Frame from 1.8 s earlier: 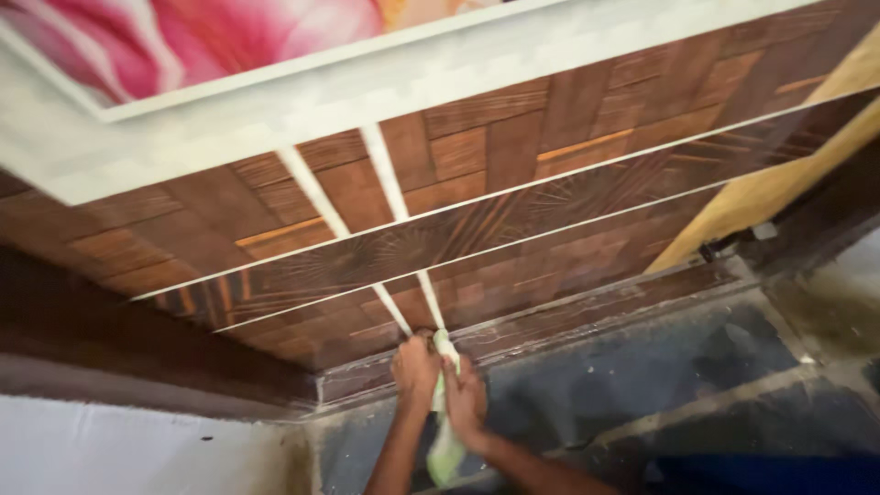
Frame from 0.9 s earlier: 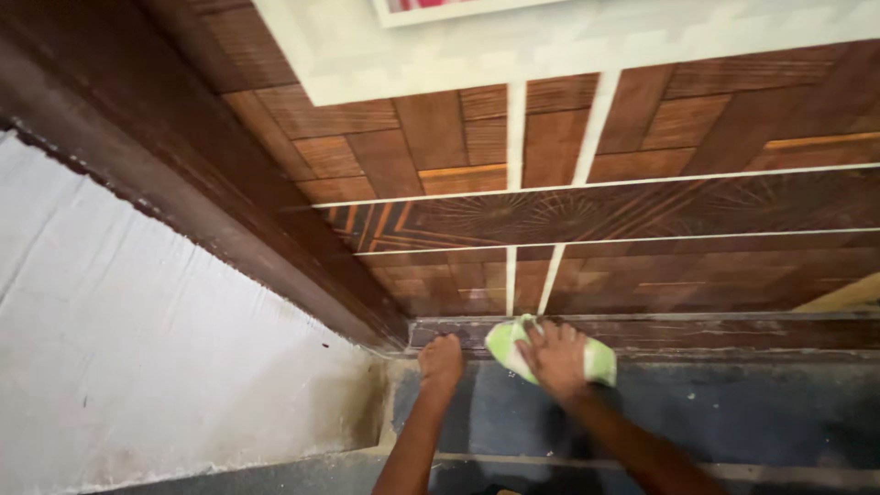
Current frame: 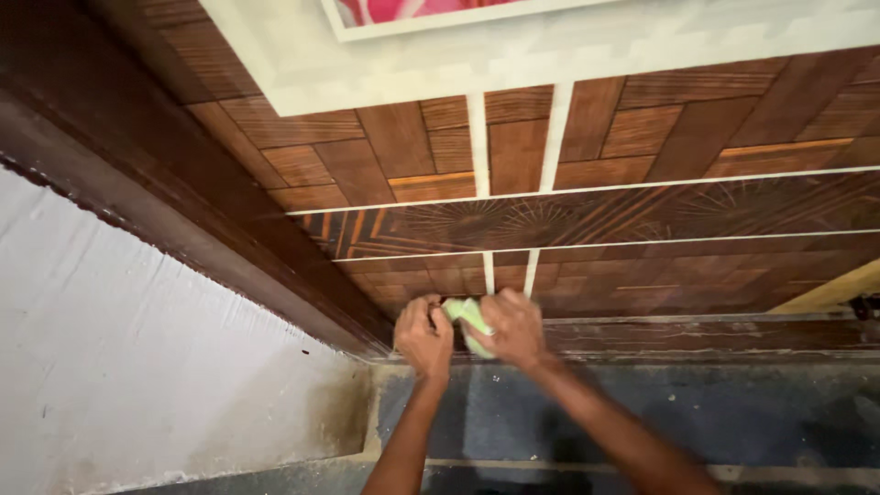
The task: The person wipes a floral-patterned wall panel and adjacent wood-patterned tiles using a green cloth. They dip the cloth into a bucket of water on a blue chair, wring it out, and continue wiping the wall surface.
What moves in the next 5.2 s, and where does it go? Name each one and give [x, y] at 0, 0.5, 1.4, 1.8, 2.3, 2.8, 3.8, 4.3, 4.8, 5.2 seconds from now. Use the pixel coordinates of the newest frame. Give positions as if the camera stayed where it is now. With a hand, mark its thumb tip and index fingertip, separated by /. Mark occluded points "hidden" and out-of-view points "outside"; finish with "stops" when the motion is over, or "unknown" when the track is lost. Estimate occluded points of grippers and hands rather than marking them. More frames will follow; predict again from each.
green and white cloth: [470, 323] [486, 307] [561, 262] [480, 244] [595, 238] [535, 254] [768, 192] [616, 159] [697, 211] outside
left hand: [434, 309]/[435, 302] [498, 314]/[459, 272] [501, 269]/[486, 250] [411, 263]/[397, 237] [421, 261]/[372, 225] [429, 254]/[370, 230] [472, 236]/[368, 234] [474, 239]/[371, 238] stops
right hand: [462, 323]/[484, 312] [488, 305]/[502, 302] [560, 257]/[616, 244] [442, 290]/[468, 232] [550, 260]/[590, 233] [500, 283]/[513, 257] [703, 207]/[835, 191] [557, 197]/[600, 147] [623, 230]/[711, 200] [854, 133]/outside

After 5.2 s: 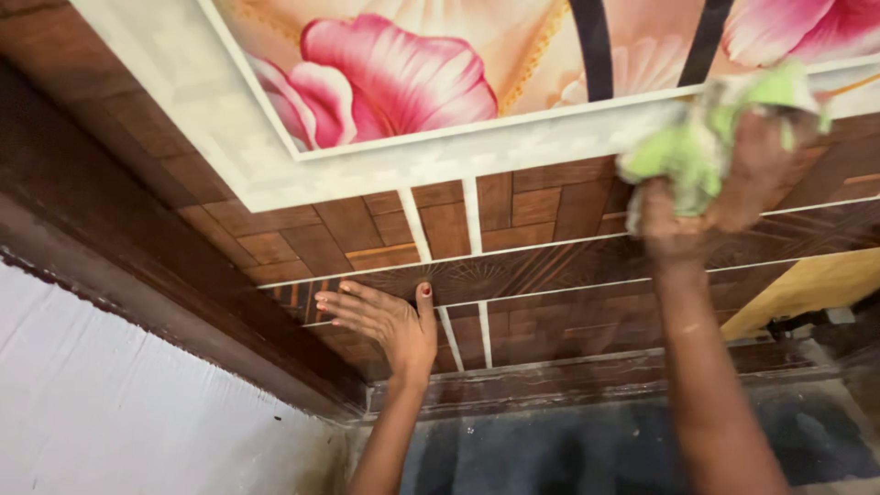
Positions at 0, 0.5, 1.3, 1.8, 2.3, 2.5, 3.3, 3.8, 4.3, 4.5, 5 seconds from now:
green and white cloth: [715, 138] [620, 262] [553, 230] [721, 191] [646, 208] [776, 199] [479, 307] [506, 299] [435, 315] [405, 294] [294, 309]
left hand: [426, 282]/[341, 287] [426, 286]/[343, 289] [428, 283]/[345, 285] [431, 285]/[346, 287] [431, 286]/[347, 288] [432, 285]/[348, 288] [431, 288]/[347, 291] [426, 312]/[353, 289] [366, 328]/[333, 294] [344, 332]/[321, 300] [234, 354]/[176, 329]
right hand: [663, 181]/[760, 117] [574, 273]/[658, 260] [487, 280]/[552, 209] [673, 217]/[771, 177] [610, 250]/[634, 201] [735, 222]/[835, 180] [464, 338]/[450, 314] [477, 333]/[474, 299] [414, 346]/[400, 319] [377, 328]/[363, 300] [277, 347]/[247, 322]

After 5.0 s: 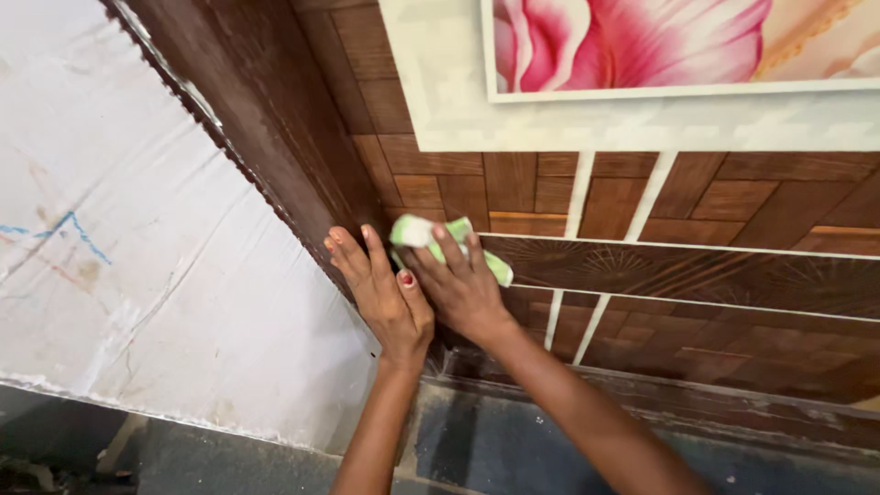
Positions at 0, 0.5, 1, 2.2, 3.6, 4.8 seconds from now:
green and white cloth: [443, 245] [473, 187] [479, 291] [684, 291] outside [859, 382]
left hand: [403, 266]/[363, 229] [375, 268]/[354, 231] [405, 271]/[375, 237] [596, 299]/[519, 240] [605, 295]/[526, 242] [609, 297]/[529, 243]
right hand: [418, 277]/[401, 245] [434, 232]/[430, 179] [465, 317]/[441, 298] [636, 319]/[648, 286] [825, 295]/outside [879, 375]/outside

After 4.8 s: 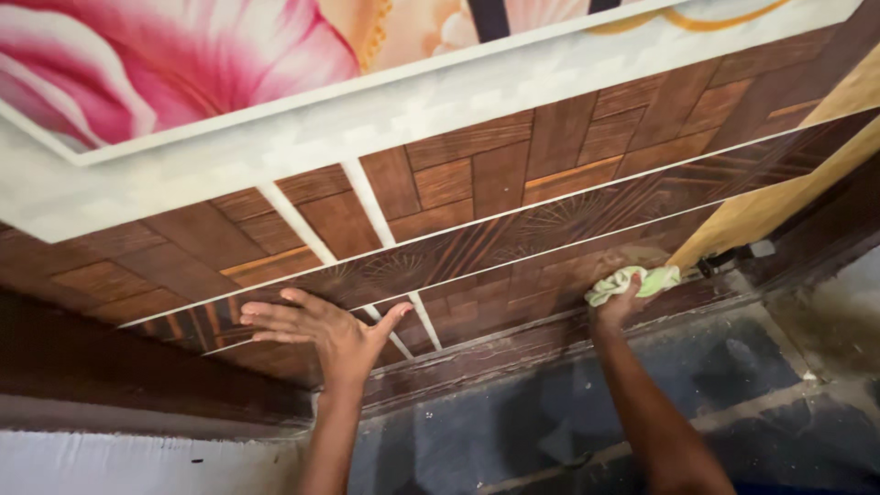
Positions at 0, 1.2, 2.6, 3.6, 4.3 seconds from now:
green and white cloth: [633, 283] [443, 362] [428, 376] [585, 333] [484, 366]
left hand: [405, 307]/[283, 296] [397, 310]/[275, 298] [360, 325]/[292, 315] [434, 385]/[435, 367] [428, 395]/[435, 373]
right hand: [641, 274]/[665, 276] [440, 356]/[456, 332] [426, 404]/[403, 385] [577, 345]/[567, 323] [477, 385]/[455, 365]

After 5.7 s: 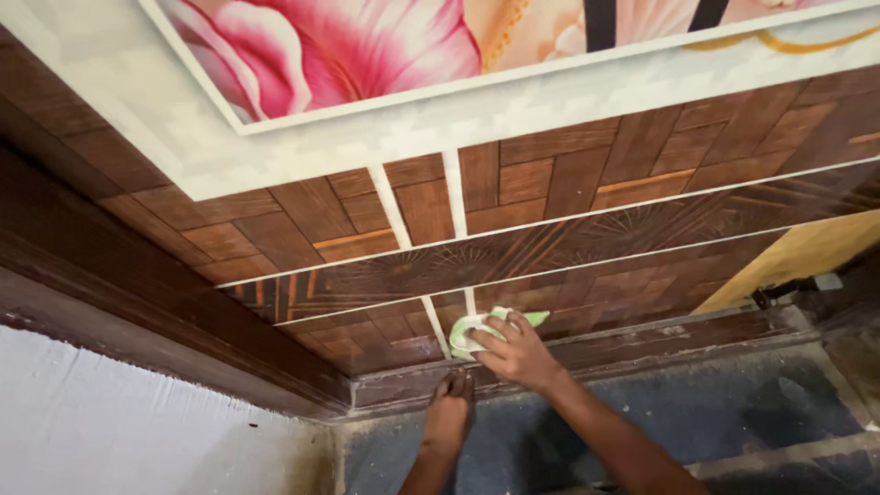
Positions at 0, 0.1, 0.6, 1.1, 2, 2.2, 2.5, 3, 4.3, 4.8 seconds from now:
green and white cloth: [488, 330] [491, 329] [502, 278] [582, 136] hidden hidden hidden hidden hidden hidden
left hand: [466, 398]/[468, 375] [465, 399]/[466, 373] [484, 394]/[481, 396] [631, 145]/[617, 151] outside unknown
right hand: [485, 357]/[481, 351] [488, 357]/[481, 348] [489, 300]/[492, 296] [551, 154]/[569, 133] unknown

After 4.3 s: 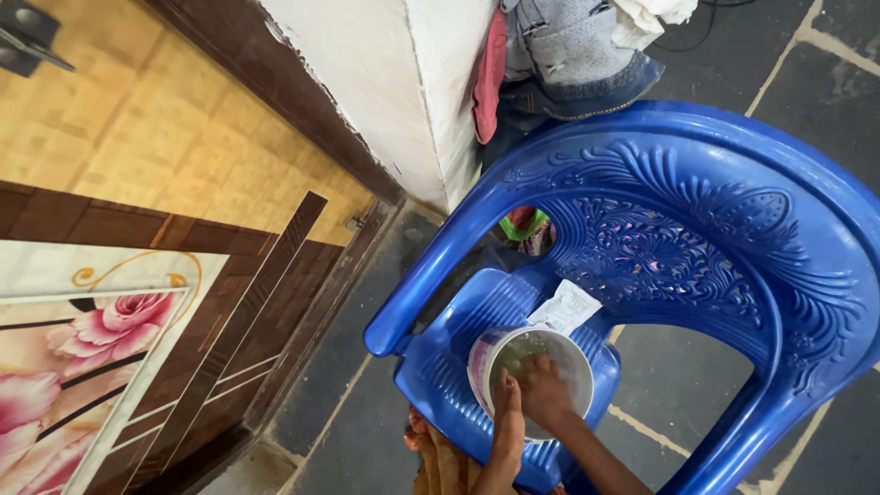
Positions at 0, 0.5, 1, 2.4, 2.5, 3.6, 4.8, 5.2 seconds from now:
green and white cloth: [523, 360] [535, 365] [539, 385] [556, 382] [561, 382] [546, 413] [537, 442] [532, 421]
left hand: [510, 379]/[504, 369] [523, 364]/[518, 356] [522, 361]/[518, 356] [522, 361]/[545, 372] [530, 364]/[552, 372] [533, 371]/[514, 375] [534, 409]/[546, 399] [544, 393]/[535, 381]
right hand: [519, 382]/[526, 375] [526, 402]/[519, 387] [554, 418]/[537, 387] [557, 400]/[560, 371] [548, 412]/[548, 379] [540, 413]/[531, 404] [547, 446]/[518, 448] [514, 439]/[516, 427]

